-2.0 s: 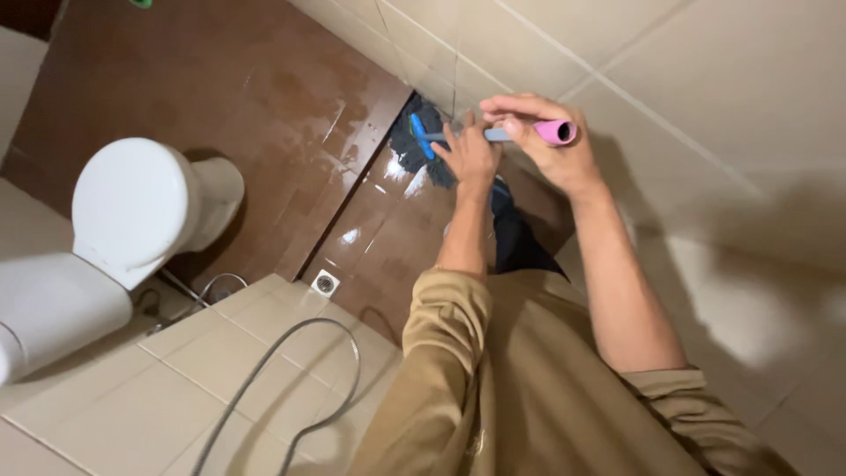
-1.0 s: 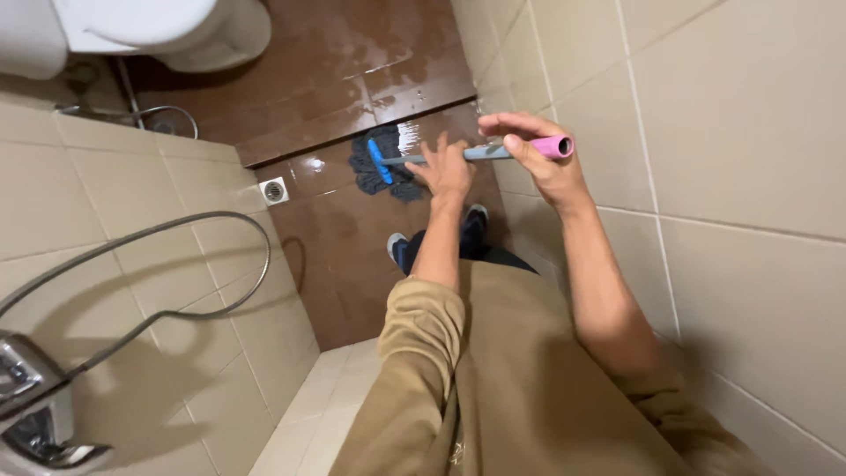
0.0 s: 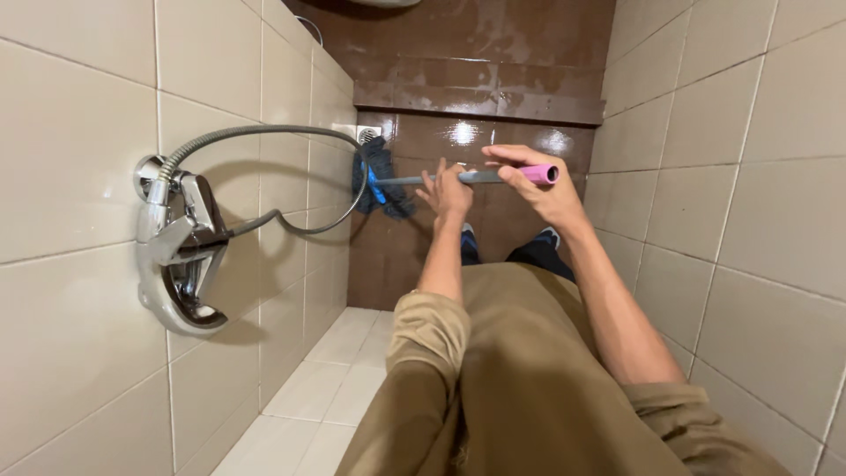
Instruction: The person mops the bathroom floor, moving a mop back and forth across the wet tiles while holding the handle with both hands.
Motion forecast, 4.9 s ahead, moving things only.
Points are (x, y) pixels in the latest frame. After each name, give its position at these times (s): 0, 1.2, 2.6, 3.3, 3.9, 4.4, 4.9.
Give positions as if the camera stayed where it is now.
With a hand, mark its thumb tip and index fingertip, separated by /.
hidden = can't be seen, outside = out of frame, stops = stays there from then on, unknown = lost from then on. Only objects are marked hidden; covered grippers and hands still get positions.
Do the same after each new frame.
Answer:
string mop with grey and pink handle: (416, 181) (581, 217) (681, 261) (507, 233) (396, 227) (417, 238) (532, 239)
left hand: (466, 181)/(469, 171) (630, 216)/(629, 203) (691, 269)/(705, 263) (547, 247)/(563, 224) (445, 231)/(445, 203) (466, 240)/(463, 211) (562, 241)/(573, 210)
right hand: (501, 171)/(490, 150) (736, 254)/(773, 204) outside (628, 271)/(677, 194) (473, 241)/(482, 185) (506, 255)/(516, 199) (664, 282)/(684, 222)

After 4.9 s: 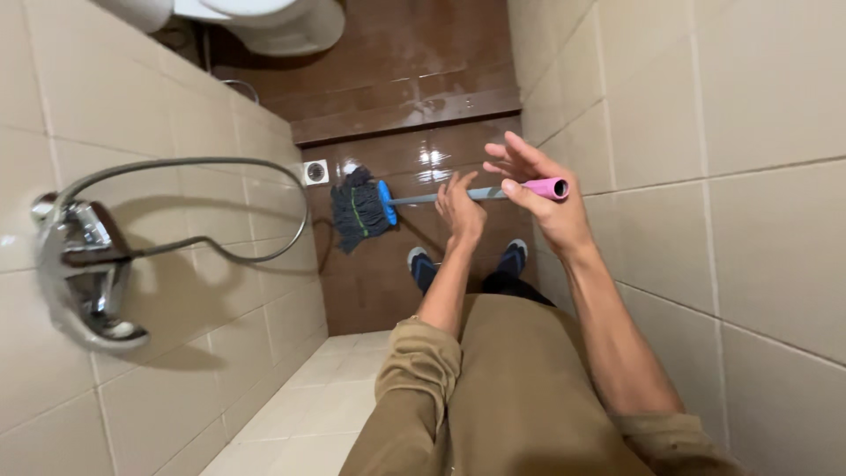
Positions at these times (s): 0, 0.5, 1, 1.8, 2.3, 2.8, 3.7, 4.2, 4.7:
string mop with grey and pink handle: (428, 198) (550, 181) (576, 170) (509, 193) (401, 209) (329, 252) (371, 239) (457, 202) (557, 184)
left hand: (475, 204)/(475, 174) (597, 183)/(590, 154) (609, 185)/(599, 167) (556, 207)/(569, 176) (458, 213)/(461, 177) (383, 233)/(376, 209) (425, 212)/(414, 193) (497, 183)/(500, 160) (605, 167)/(598, 154)
right hand: (506, 187)/(507, 135) (639, 167)/(660, 106) (633, 184)/(625, 142) (598, 200)/(602, 154) (471, 185)/(470, 129) (362, 209)/(348, 163) (422, 184)/(408, 133) (544, 157)/(541, 90) (642, 142)/(674, 70)

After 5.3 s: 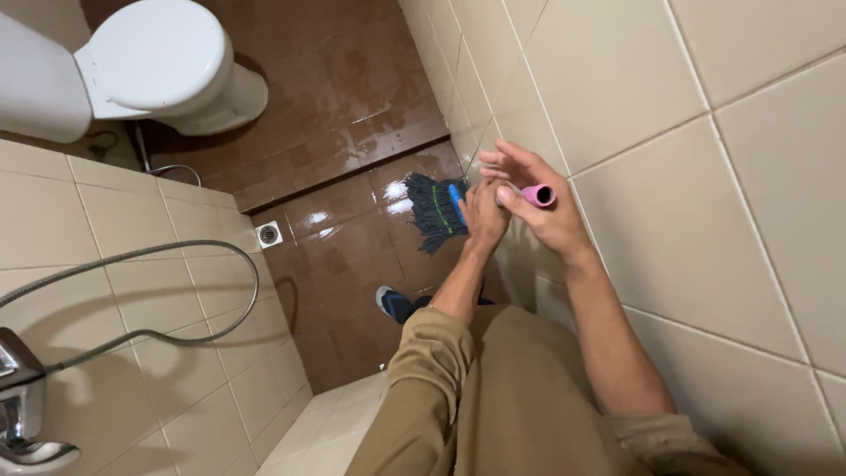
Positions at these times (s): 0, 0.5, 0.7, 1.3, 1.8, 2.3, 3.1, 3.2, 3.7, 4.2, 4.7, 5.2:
string mop with grey and pink handle: (459, 202) (401, 232) (374, 243) (283, 307) (265, 332) (286, 299) (409, 204) (426, 195) (466, 171) (434, 190) (357, 220) (281, 252)
left hand: (510, 195)/(510, 187) (454, 226)/(458, 210) (434, 238)/(435, 221) (339, 277)/(339, 271) (319, 298)/(316, 288) (353, 259)/(340, 242) (470, 192)/(467, 174) (488, 184)/(485, 167) (515, 183)/(507, 173) (491, 195)/(497, 183) (417, 218)/(419, 202) (339, 233)/(339, 224)
right hand: (501, 194)/(499, 145) (453, 227)/(448, 174) (427, 234)/(420, 184) (305, 287)/(286, 250) (283, 305)/(262, 275) (310, 241)/(287, 195) (458, 176)/(451, 108) (477, 173)/(472, 108) (505, 179)/(502, 132) (508, 188)/(506, 142) (411, 198)/(400, 158) (304, 218)/(297, 154)

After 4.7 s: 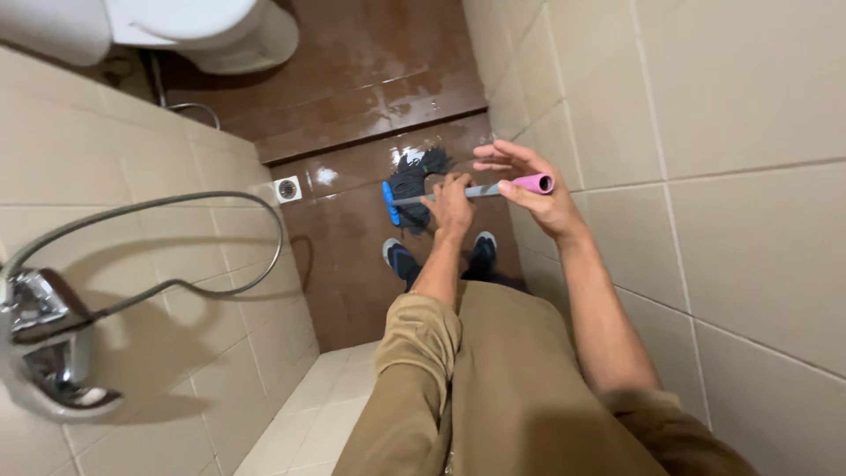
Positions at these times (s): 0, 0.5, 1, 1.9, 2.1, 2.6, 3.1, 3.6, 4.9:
string mop with grey and pink handle: (418, 200) (330, 222) (272, 254) (286, 238) (314, 217) (416, 167) (519, 147) (525, 155) (373, 210)
left hand: (469, 203)/(473, 187) (382, 207)/(384, 198) (323, 226)/(326, 222) (350, 199)/(345, 190) (377, 177)/(373, 171) (470, 144)/(465, 140) (564, 155)/(552, 151) (567, 180)/(558, 163) (426, 194)/(431, 176)
right hand: (502, 188)/(496, 143) (378, 193)/(377, 122) (289, 219)/(282, 153) (310, 195)/(279, 127) (335, 181)/(306, 120) (465, 154)/(446, 86) (581, 157)/(582, 96) (588, 170)/(588, 126) (425, 175)/(442, 87)

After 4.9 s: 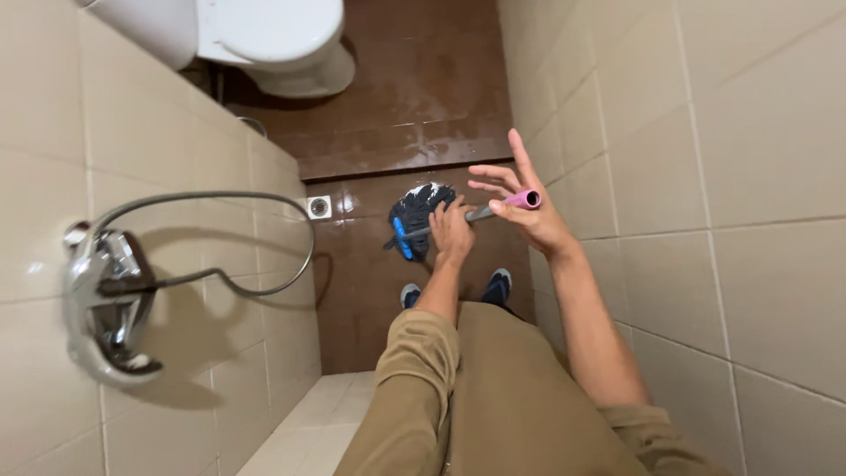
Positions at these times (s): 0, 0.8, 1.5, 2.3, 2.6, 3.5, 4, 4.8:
string mop with grey and pink handle: (423, 231) (327, 292) (326, 304) (409, 262) (471, 241) (588, 222) (556, 236) (421, 242)
left hand: (467, 225)/(475, 208) (375, 256)/(372, 245) (372, 269)/(370, 261) (455, 234)/(449, 209) (515, 223)/(513, 197) (621, 229)/(613, 213) (596, 239)/(605, 225) (469, 234)/(472, 219)
right hand: (491, 207)/(515, 133) (345, 245)/(336, 176) (350, 264)/(340, 207) (485, 210)/(477, 157) (571, 200)/(573, 140) (666, 229)/(666, 191) (659, 239)/(664, 190) (496, 214)/(495, 160)

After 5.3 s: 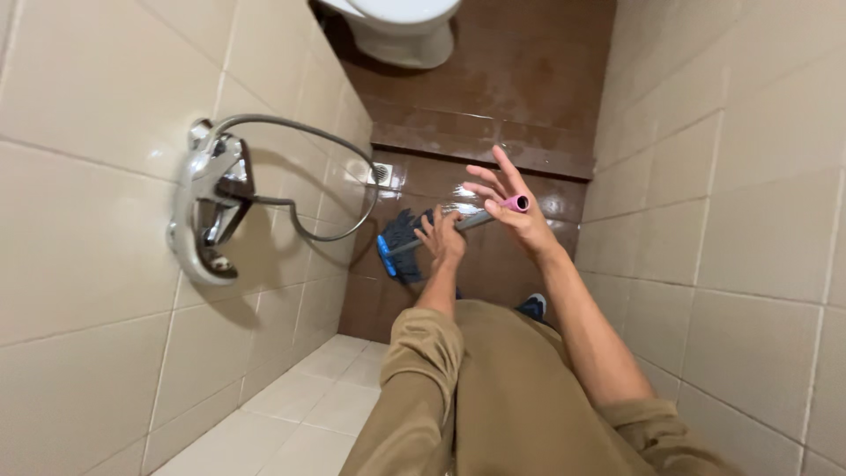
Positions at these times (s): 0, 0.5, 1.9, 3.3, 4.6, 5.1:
string mop with grey and pink handle: (414, 243) (380, 256) (524, 248) (670, 273) (461, 210) (388, 221)
left hand: (456, 226)/(462, 217) (425, 234)/(426, 224) (557, 227)/(566, 216) (687, 295)/(690, 282) (506, 219)/(515, 205) (439, 217)/(443, 203)
right hand: (486, 205)/(496, 148) (428, 209)/(424, 155) (666, 215)/(667, 158) (768, 308)/(796, 271) (553, 200)/(569, 153) (461, 186)/(488, 127)

